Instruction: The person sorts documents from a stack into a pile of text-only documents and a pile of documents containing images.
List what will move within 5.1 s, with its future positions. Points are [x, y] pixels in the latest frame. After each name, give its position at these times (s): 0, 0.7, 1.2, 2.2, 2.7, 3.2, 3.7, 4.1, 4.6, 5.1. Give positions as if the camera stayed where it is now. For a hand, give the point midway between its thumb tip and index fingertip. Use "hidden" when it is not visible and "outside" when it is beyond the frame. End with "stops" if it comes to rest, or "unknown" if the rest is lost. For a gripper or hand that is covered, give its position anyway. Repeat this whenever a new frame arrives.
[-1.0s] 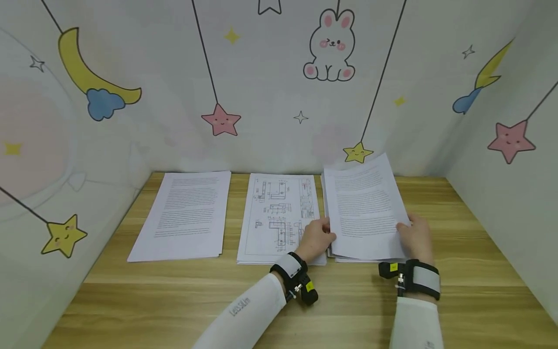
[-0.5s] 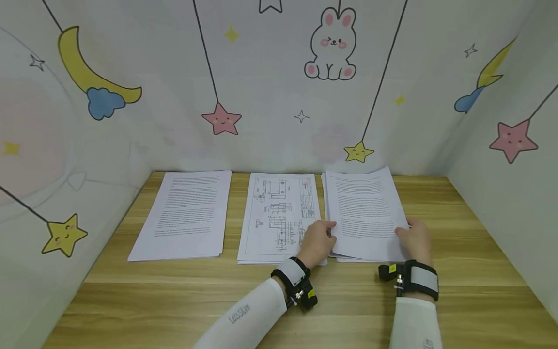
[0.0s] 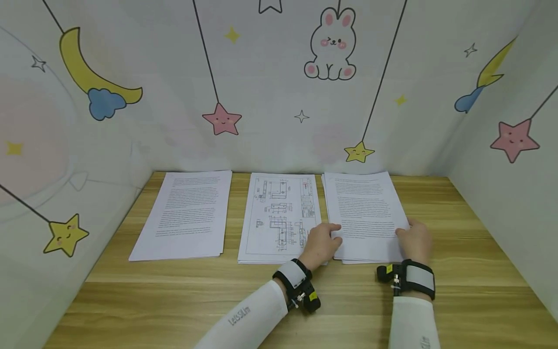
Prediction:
left hand: [335, 230] [326, 223] [296, 212] [209, 209] [179, 217] [168, 223] [170, 226] stops
right hand: [396, 226] [381, 213] [338, 202] [277, 205] [249, 212] [219, 225] [209, 227] [211, 223] [216, 221] [225, 220]

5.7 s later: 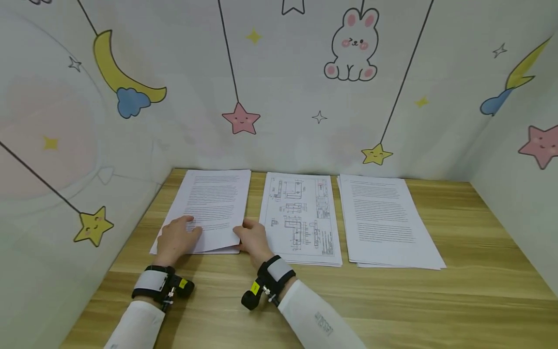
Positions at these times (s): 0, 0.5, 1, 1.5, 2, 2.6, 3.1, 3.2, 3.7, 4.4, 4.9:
white printed text document: [207, 209] [207, 208] [212, 203] [215, 197] [228, 198] [232, 198] [228, 198] [228, 198] [216, 200] [202, 200] [217, 191]
left hand: [192, 222] [192, 220] [177, 213] [178, 210] [195, 212] [185, 201] [173, 201] [175, 202] [182, 205] [176, 201] [192, 197]
right hand: [233, 222] [229, 227] [236, 225] [246, 222] [254, 220] [260, 219] [260, 217] [259, 218] [247, 218] [255, 206] [259, 204]

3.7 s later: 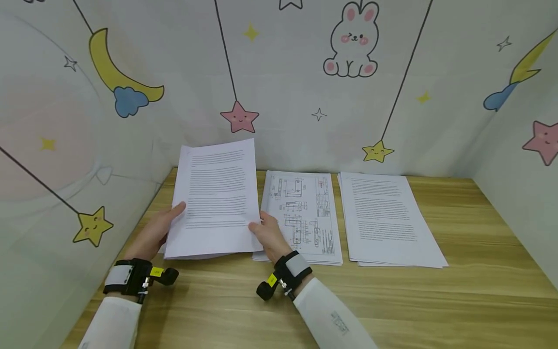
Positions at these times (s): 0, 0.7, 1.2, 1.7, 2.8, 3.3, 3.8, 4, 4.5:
white printed text document: [215, 200] [201, 200] [216, 191] [243, 205] [323, 207] [358, 210] [378, 216] [381, 214] [385, 215]
left hand: [182, 204] [175, 201] [190, 197] [215, 207] [290, 204] [317, 205] [339, 215] [339, 218] [346, 228]
right hand: [246, 217] [254, 206] [258, 203] [271, 209] [349, 197] [385, 204] [405, 218] [407, 217] [414, 220]

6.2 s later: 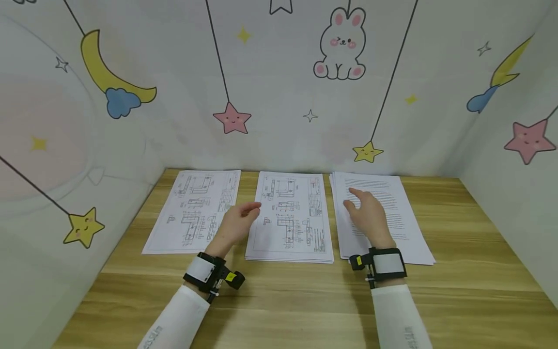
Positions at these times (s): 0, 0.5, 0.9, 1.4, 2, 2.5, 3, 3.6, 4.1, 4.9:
left hand: [257, 205] [217, 201] [200, 204] [180, 210] [176, 216] [178, 218] [180, 218] [180, 218] [172, 214] [168, 209]
right hand: [341, 195] [286, 205] [252, 217] [225, 219] [214, 228] [217, 220] [228, 216] [218, 225] [224, 226] [231, 225]

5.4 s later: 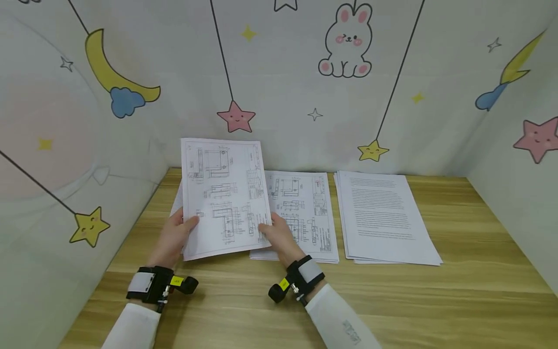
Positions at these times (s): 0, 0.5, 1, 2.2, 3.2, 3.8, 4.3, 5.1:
technical drawing document: [225, 198] [256, 193] [284, 195] [294, 214] stops
white printed text document: [177, 201] [177, 201] [177, 201] [177, 201] [177, 201] [177, 201] [177, 201] [210, 211]
left hand: [195, 208] [226, 205] [254, 207] [260, 222] [242, 212] [202, 209] [177, 217] [174, 212]
right hand: [254, 218] [283, 206] [308, 206] [319, 219] [301, 212] [266, 212] [233, 223] [220, 225]

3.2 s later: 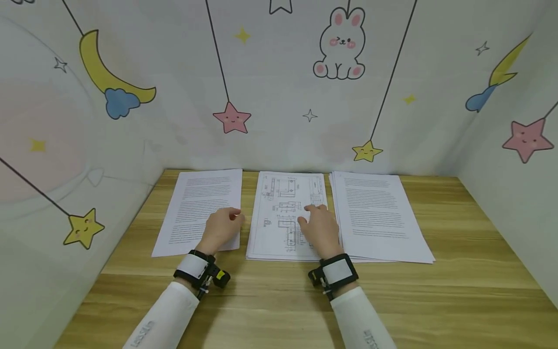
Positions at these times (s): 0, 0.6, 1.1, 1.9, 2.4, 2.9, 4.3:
left hand: [238, 213] [198, 210] [173, 218] [170, 213] [171, 216] [173, 219] [168, 216]
right hand: [296, 212] [262, 212] [229, 224] [216, 226] [233, 212] [236, 213] [230, 224]

